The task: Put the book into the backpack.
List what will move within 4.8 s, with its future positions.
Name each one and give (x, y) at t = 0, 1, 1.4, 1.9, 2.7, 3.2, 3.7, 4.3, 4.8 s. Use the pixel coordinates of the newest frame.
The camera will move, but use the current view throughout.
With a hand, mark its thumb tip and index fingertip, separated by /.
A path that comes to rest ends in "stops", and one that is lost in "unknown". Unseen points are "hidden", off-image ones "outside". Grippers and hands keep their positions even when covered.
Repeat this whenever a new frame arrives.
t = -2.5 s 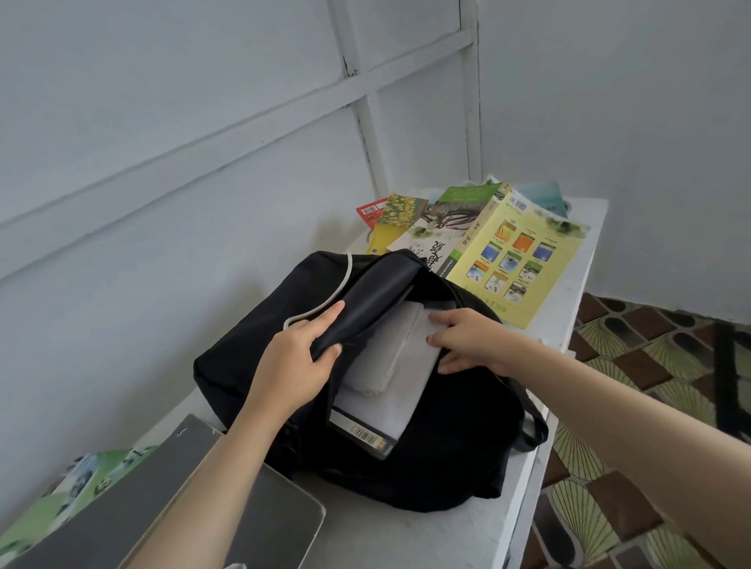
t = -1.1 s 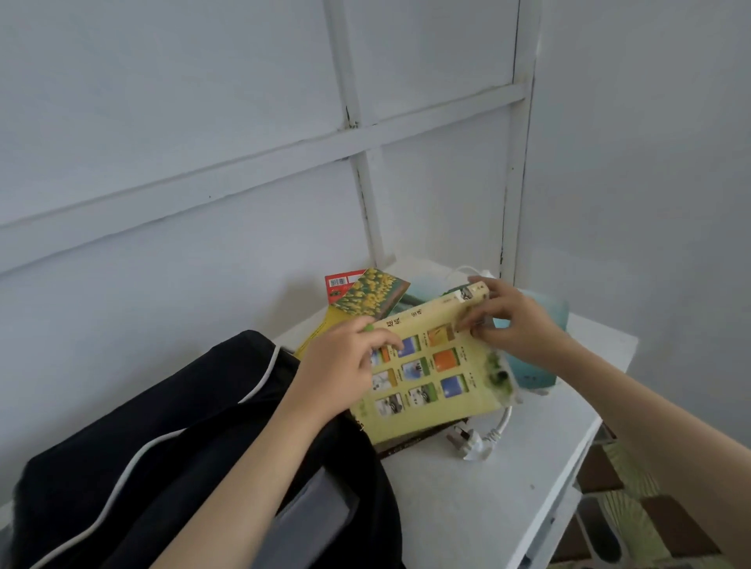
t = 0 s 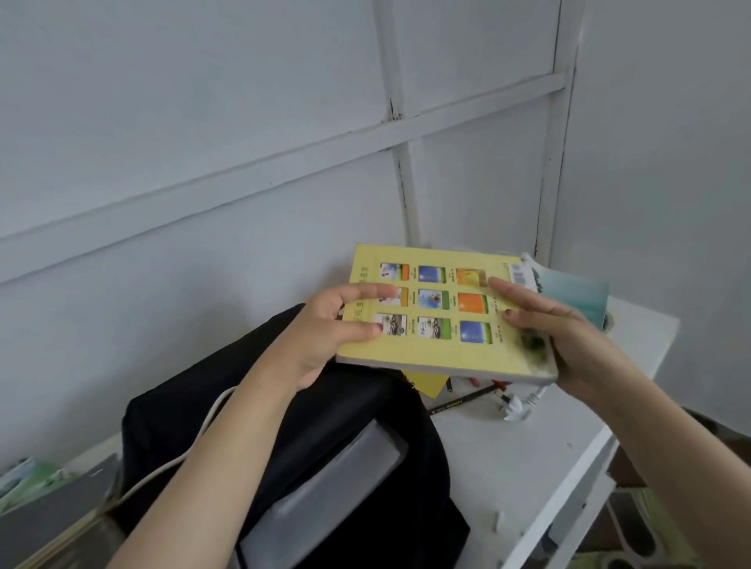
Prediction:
black backpack: (305, 446) (270, 513) (238, 505) (235, 505) (239, 511) (248, 509) (254, 492) (302, 452) (308, 468)
pale yellow book with picture grid: (446, 313) (443, 492) (370, 522) (299, 427) (278, 423) (278, 407) (283, 406) hidden hidden
teal book with tree cover: (569, 296) (569, 296) (569, 296) (569, 296) (569, 296) (569, 296) (569, 296) (569, 296) (519, 299)
left hand: (383, 333)/(399, 293) (285, 463)/(306, 466) (241, 396)/(273, 375) (233, 389)/(267, 368) (221, 383)/(250, 369) (214, 386)/(244, 366) (226, 387)/(253, 369) (323, 359)/(329, 332) (363, 372)/(365, 342)
right hand: (500, 317)/(485, 281) (510, 492)/(495, 429) (445, 503)/(427, 444) (329, 428)/(333, 385) (264, 522)/(285, 444) (252, 475)/(274, 422) (252, 482)/(264, 426) (457, 338)/(460, 310) (486, 313)/(506, 291)

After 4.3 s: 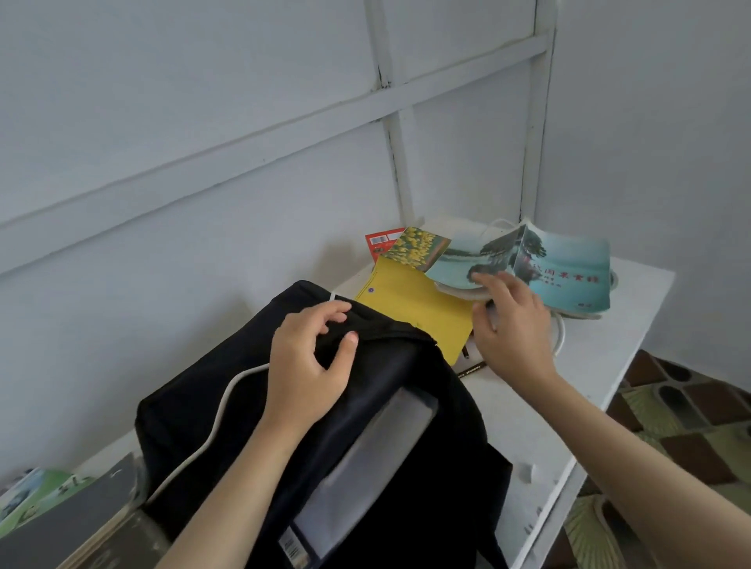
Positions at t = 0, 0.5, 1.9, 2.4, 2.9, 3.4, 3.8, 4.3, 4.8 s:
black backpack: (334, 428) (336, 445) (336, 445) (319, 466) (301, 468) (297, 470) (303, 474) (303, 482) (299, 481)
teal book with tree cover: (528, 267) (533, 263) (472, 386) (485, 407) (440, 456) (340, 394) (329, 396) (312, 392) (316, 385)
left hand: (354, 334)/(355, 307) (388, 345)/(385, 316) (391, 362)/(385, 307) (331, 445)/(352, 399) (271, 355)/(307, 343) (266, 359)/(305, 343) (263, 365)/(298, 350) stops
right hand: (478, 304)/(477, 276) (498, 278)/(516, 256) (540, 397)/(522, 315) (559, 433)/(544, 349) (508, 454)/(475, 379) (357, 398)/(378, 342) (339, 412)/(369, 356) (301, 461)/(305, 384) (289, 468)/(290, 396)

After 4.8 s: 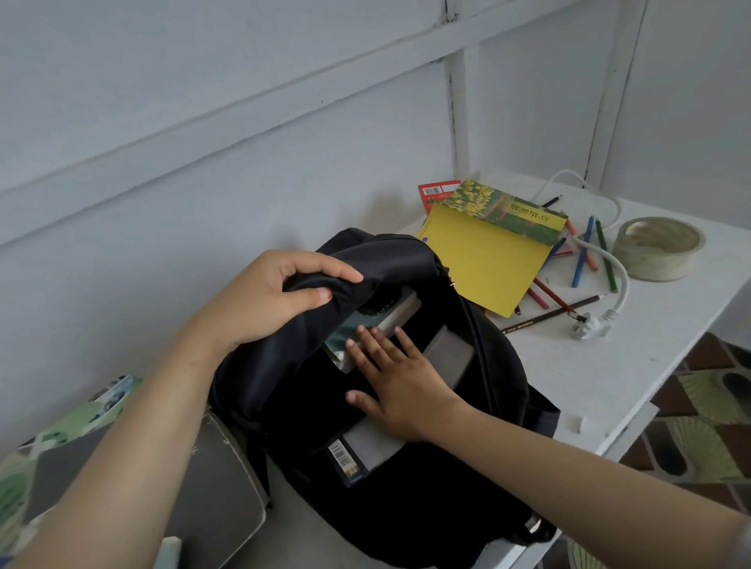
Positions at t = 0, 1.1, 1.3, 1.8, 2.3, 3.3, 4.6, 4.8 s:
black backpack: (352, 405) (395, 340) (395, 340) (395, 340) (395, 340) (374, 379) (371, 410) (370, 410)
bright yellow book with tulip cover: (490, 246) (490, 246) (489, 234) (508, 222) (558, 161) (533, 329) (381, 344) (384, 348)
left hand: (328, 294)/(362, 278) (405, 270)/(417, 250) (403, 271)/(411, 248) (429, 221)/(446, 198) (458, 180)/(476, 163) (381, 372)/(367, 329) (326, 298)/(350, 267) (326, 295)/(351, 267)
right hand: (345, 391)/(344, 332) (527, 251)/(513, 234) (516, 258)/(503, 241) (559, 220)/(529, 204) (597, 156)/(589, 118) (585, 327)/(579, 266) (407, 359)/(422, 308) (410, 394)/(418, 330)

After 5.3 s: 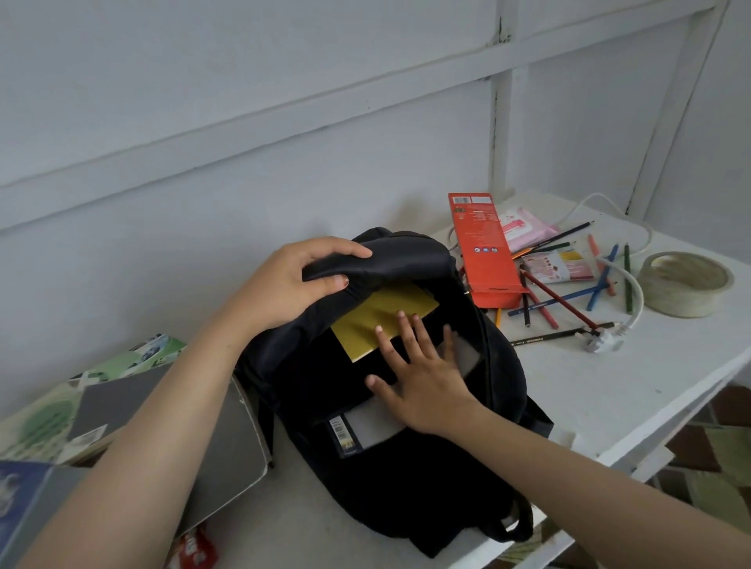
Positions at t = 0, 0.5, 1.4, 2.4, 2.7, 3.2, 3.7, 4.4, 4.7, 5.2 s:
black backpack: (375, 393) (380, 388) (355, 386) (355, 386) (355, 386) (355, 386) (355, 386) (360, 396) (354, 389) (344, 387)
light blue book: hidden hidden outside outside outside (248, 421) (460, 370) (516, 351) (493, 384) (472, 432)
left hand: (345, 279)/(373, 253) (344, 284)/(370, 258) (187, 478)/(199, 440) outside outside (179, 413)/(186, 384) (381, 525)/(324, 374) (353, 389)/(360, 356) (311, 330)/(367, 321) (346, 349)/(362, 304)
right hand: (371, 376)/(377, 321) (367, 358)/(374, 310) (237, 551)/(210, 530) (67, 492)/(8, 498) (120, 427)/(62, 418) (321, 402)/(297, 348) (515, 381)/(523, 322) (573, 383)/(586, 330) (546, 403)/(545, 348) (529, 435)/(517, 371)

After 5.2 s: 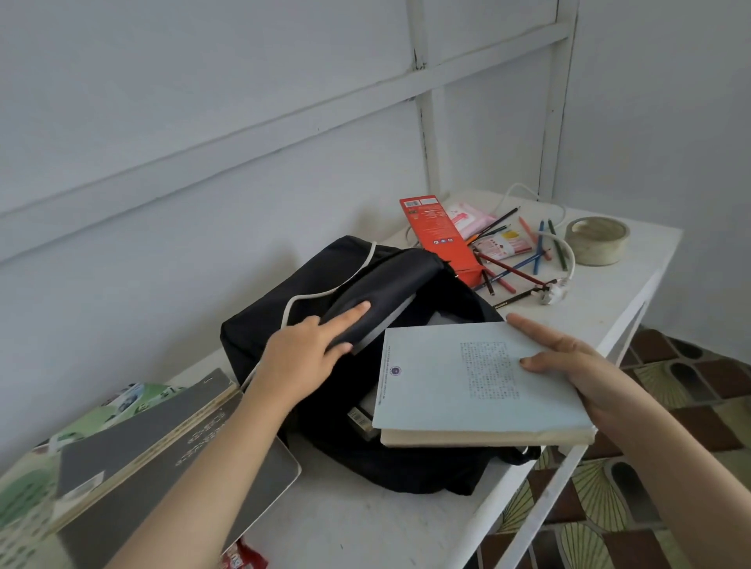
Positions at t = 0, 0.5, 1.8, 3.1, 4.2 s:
black backpack: (358, 370) (356, 387) (377, 354) (368, 351) (375, 353)
light blue book: (475, 381) (434, 333) (387, 313) (375, 308) (367, 314)
left hand: (351, 336)/(361, 290) (332, 311)/(347, 273) (330, 310)/(343, 275) (328, 309)/(342, 275) (325, 306)/(339, 271)
right hand: (522, 368)/(501, 320) (474, 320)/(465, 282) (410, 322)/(438, 289) (361, 320)/(381, 307) (366, 330)/(367, 318)

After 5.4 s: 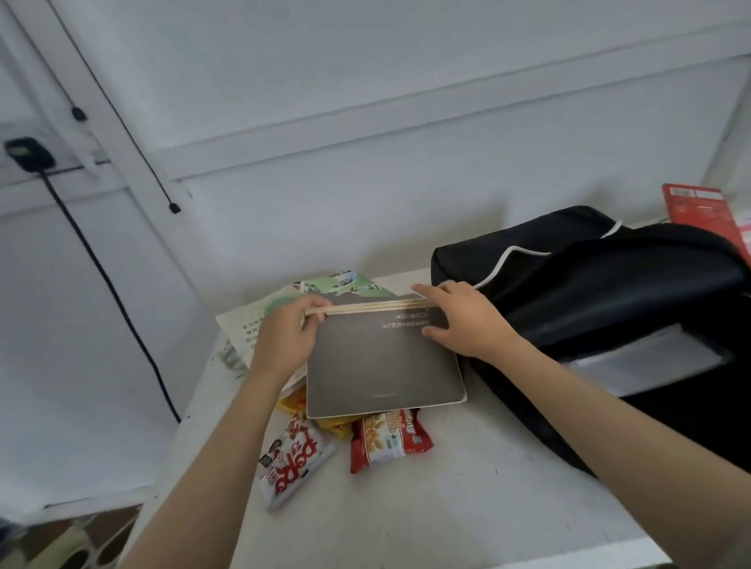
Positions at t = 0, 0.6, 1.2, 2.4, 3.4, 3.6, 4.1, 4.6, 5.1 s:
black backpack: (610, 328) (610, 328) (610, 328) (635, 298) (726, 305) (740, 295) outside outside outside
dark gray book: (381, 355) (427, 303) (610, 407) (713, 413) (618, 297) (621, 294) (616, 285) (617, 283) (609, 282)
left hand: (319, 311)/(331, 304) (331, 235)/(341, 213) (547, 334)/(595, 304) (590, 249)/(647, 218) stops
right hand: (420, 324)/(412, 278) (494, 250)/(491, 206) (699, 413)/(667, 344) outside (665, 304)/(676, 278) (654, 308)/(672, 279) (641, 291)/(654, 275) (631, 289)/(645, 295) (591, 355)/(569, 324)

